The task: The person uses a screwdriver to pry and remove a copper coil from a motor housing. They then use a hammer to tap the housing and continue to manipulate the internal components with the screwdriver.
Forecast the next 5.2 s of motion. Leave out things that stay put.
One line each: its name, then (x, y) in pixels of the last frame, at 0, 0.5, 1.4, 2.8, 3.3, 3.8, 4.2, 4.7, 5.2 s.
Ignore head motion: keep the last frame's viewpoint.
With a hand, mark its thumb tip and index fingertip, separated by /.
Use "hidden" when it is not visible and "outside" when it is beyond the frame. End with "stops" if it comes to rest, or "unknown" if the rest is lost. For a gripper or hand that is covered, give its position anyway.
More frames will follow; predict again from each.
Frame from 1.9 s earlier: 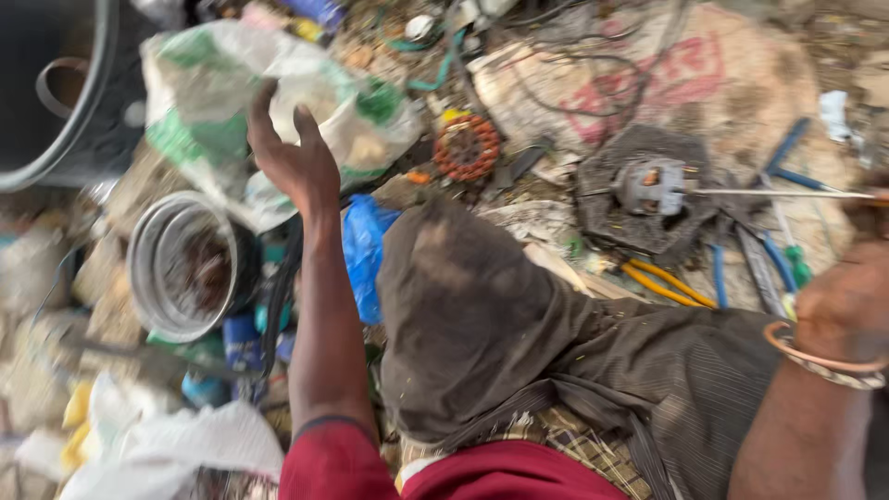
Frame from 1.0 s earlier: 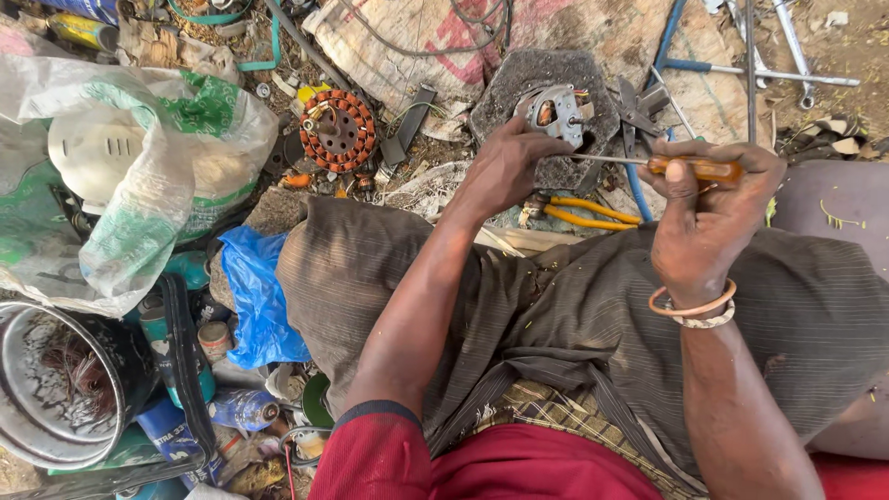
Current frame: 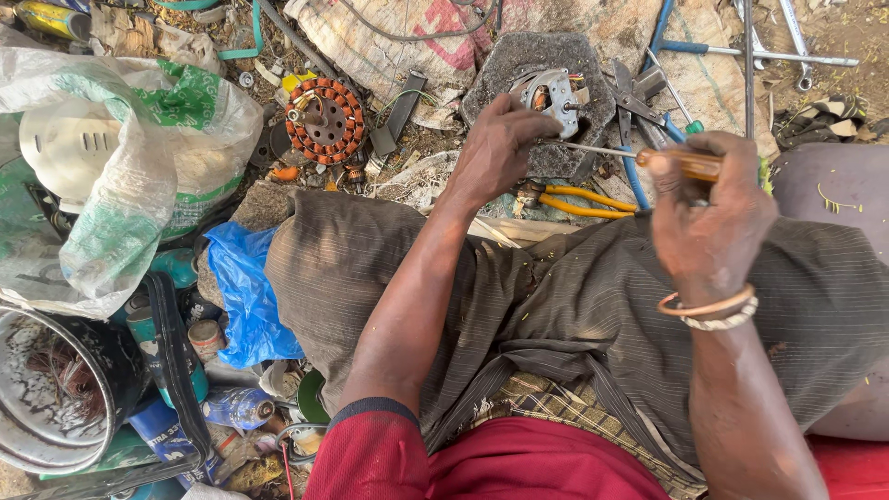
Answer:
orange-handled screwdriver: (646, 157) (649, 156) (660, 157) (641, 163) (656, 149) (647, 147) (638, 140) (637, 142) (662, 155)
left hand: (526, 137)/(560, 121) (523, 114)/(539, 84) (528, 111)/(541, 88) (526, 118)/(534, 95) (551, 149)/(550, 127) (541, 152)/(556, 132) (529, 149)/(546, 131) (536, 153)/(549, 128) (538, 154)/(551, 137)
right hand: (663, 155)/(690, 147) (672, 158)/(695, 155) (672, 170)/(704, 155) (647, 168)/(668, 144) (623, 135)/(642, 128) (613, 149)/(662, 115) (605, 141)/(646, 112) (608, 141)/(642, 113) (635, 153)/(663, 120)

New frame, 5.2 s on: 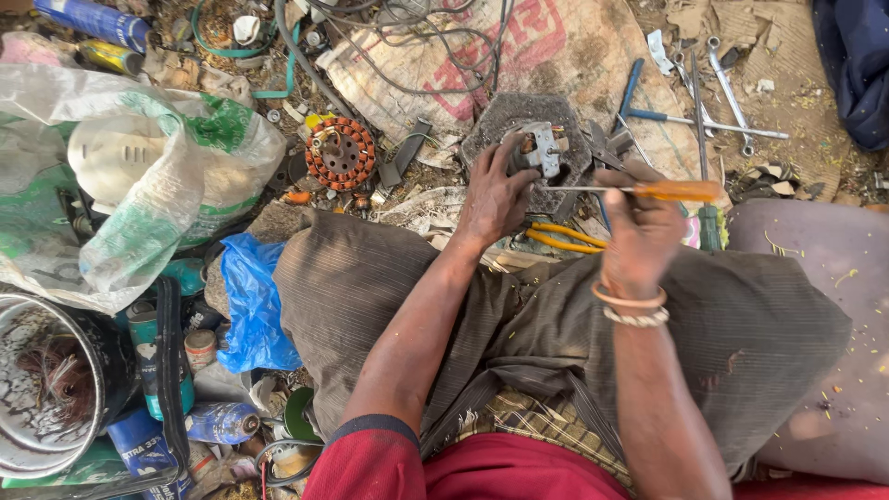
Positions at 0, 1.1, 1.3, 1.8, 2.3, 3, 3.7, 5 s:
orange-handled screwdriver: (632, 190) (649, 192) (651, 196) (651, 194) (650, 192) (669, 206) (652, 207) (720, 229)
motor core with copper coil: (520, 147) (514, 148) hidden hidden hidden (511, 161) (518, 168) hidden
left hand: (525, 191)/(536, 176) (512, 182)/(523, 178) (529, 184)/(531, 172) (517, 181)/(526, 173) (522, 178)/(531, 165) (143, 163)/(95, 155) (523, 211)/(546, 140) (550, 199)/(536, 125)
right hand: (608, 188)/(632, 161) (638, 211)/(644, 189) (643, 210)/(647, 189) (643, 208)/(649, 189) (639, 208)/(644, 196) (648, 207)/(673, 186) (633, 218)/(644, 201) (692, 214)/(707, 196)

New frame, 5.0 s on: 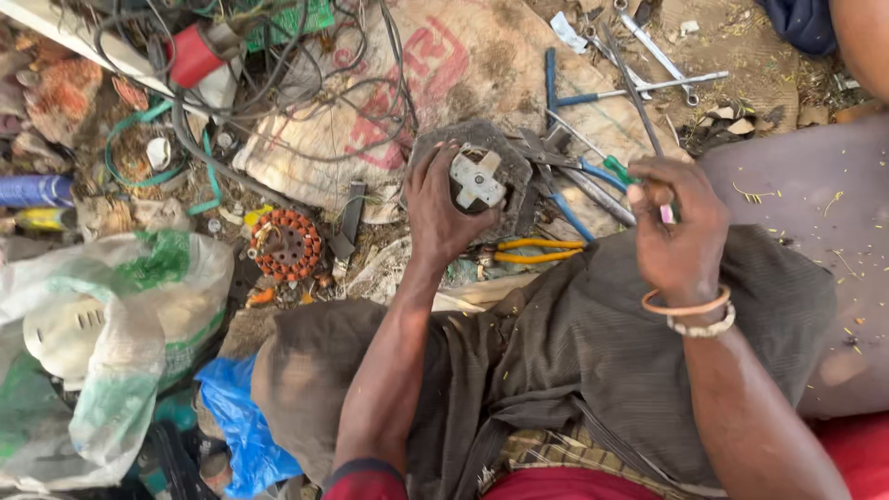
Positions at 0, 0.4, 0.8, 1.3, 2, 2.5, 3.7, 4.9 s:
orange-handled screwdriver: (664, 201) (654, 205) (642, 209) (626, 215) (578, 257) (562, 253) (544, 253) (526, 254)
gray metal motor housing: (476, 179) (433, 158) (449, 156) (435, 207) (436, 248) stops
left hand: (496, 208)/(455, 143) (451, 178)/(410, 131) (409, 151)/(456, 139) (393, 173)/(458, 164) (401, 213)/(454, 203) (402, 214)/(452, 201) (406, 214)/(451, 206) (409, 209)/(456, 203)
right hand: (633, 191)/(640, 171) (660, 149)/(639, 144) (665, 160)/(646, 148) (645, 213)/(682, 197) (598, 269)/(645, 262) (590, 265)/(602, 246) (568, 264)/(583, 247) (545, 264)/(562, 227)

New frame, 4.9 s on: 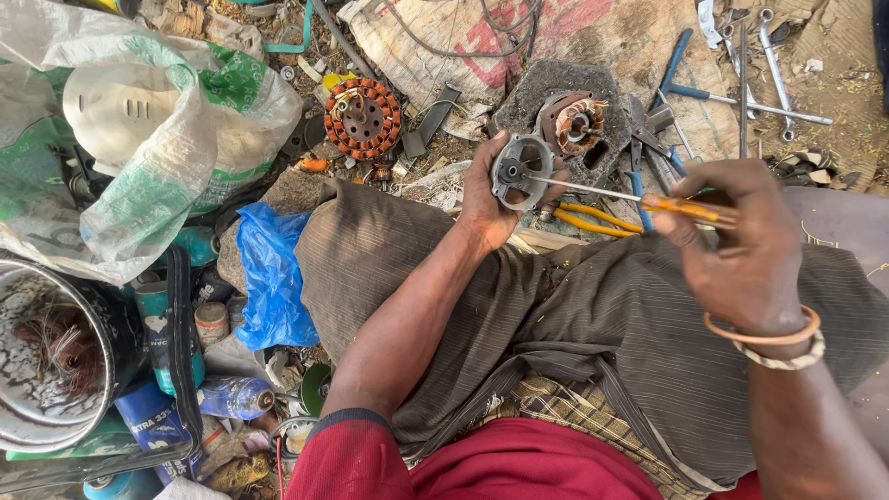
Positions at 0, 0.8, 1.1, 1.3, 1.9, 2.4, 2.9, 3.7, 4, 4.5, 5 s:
orange-handled screwdriver: (642, 200) (648, 170) (662, 168) (645, 181) (655, 180) (648, 191) (638, 178) (631, 182) (630, 186) (643, 179) (706, 186)
gray metal motor housing: (521, 172) (540, 180) (545, 184) (546, 183) (553, 190) stops
left hand: (496, 135)/(542, 148) (514, 141)/(559, 156) (519, 143)/(563, 153) (520, 145)/(566, 155) (529, 148)/(567, 161) (531, 149)/(564, 161) (529, 149)/(564, 163) (537, 150)/(563, 163) (536, 151)/(567, 168) (537, 151)/(573, 170) (535, 148)/(583, 166)
right hand: (658, 216)/(697, 182) (606, 179)/(644, 138) (599, 175)/(625, 140) (599, 190)/(620, 157) (600, 175)/(612, 163) (596, 180)/(597, 169) (579, 175)/(601, 149) (574, 180)/(593, 151) (578, 185)/(590, 154) (593, 183)/(612, 149) (643, 182)/(660, 163)

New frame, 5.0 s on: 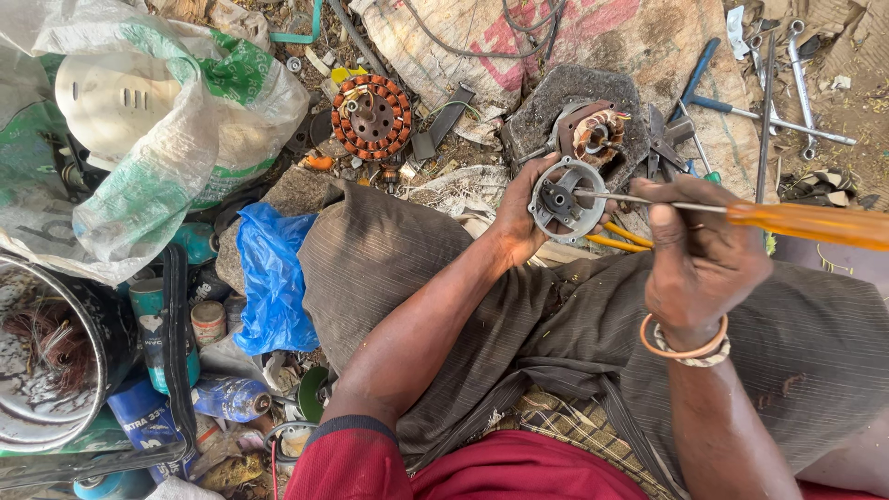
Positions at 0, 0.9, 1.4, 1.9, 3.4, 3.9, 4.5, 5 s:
orange-handled screwdriver: (729, 211) (747, 218) (837, 223) outside (739, 188) (720, 202) (777, 234) (738, 223)
gray metal motor housing: (568, 199) outside (388, 162) (500, 257) hidden hidden hidden hidden
left hand: (548, 154)/(596, 175) outside (309, 137)/(367, 108) (448, 221)/(505, 221) (318, 165)/(300, 156) (472, 400)/(483, 351) (559, 292)/(559, 228) (620, 325)/(630, 262)
right hand: (663, 201)/(682, 183) (765, 200)/(742, 185) (799, 178)/(835, 147) outside/(817, 198) (699, 184)/(712, 162) (682, 201)/(693, 190) (690, 229)/(685, 207) (670, 240)/(666, 228)

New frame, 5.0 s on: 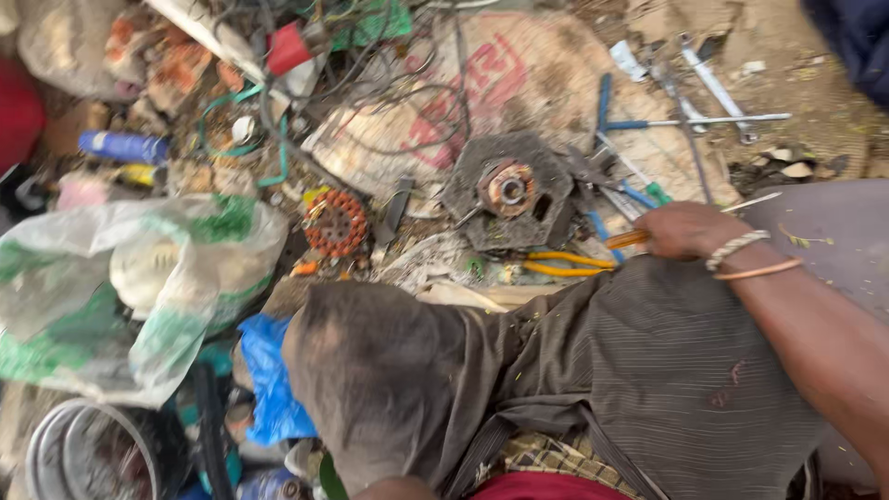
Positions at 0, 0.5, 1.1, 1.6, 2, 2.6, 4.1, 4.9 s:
orange-handled screwdriver: (681, 224) (645, 190) (658, 90) (606, 111) stops
motor core with copper coil: (507, 187) (507, 187) (517, 200) (518, 208) (514, 200) (519, 196) (522, 203) (535, 204)
metal-handled hammer: (623, 211) (623, 211) (623, 211) (618, 189) (649, 137) (578, 187) (584, 175) (645, 195)
blue-handled metal snips: (597, 197) (597, 197) (646, 116) (650, 103) stops
left hand: (479, 358)/(479, 303) outside/(484, 449) (529, 253)/(513, 174) (527, 242)/(506, 178) (530, 234)/(500, 175) (535, 232)/(506, 167) (532, 239)/(512, 173) (543, 246)/(518, 172)
right hand: (649, 250)/(645, 239) (625, 208)/(633, 186) (648, 167)/(674, 141) (628, 211)/(636, 188) (629, 160)/(655, 179) (580, 215)/(599, 187) (575, 207)/(591, 187) (630, 213)/(627, 204)

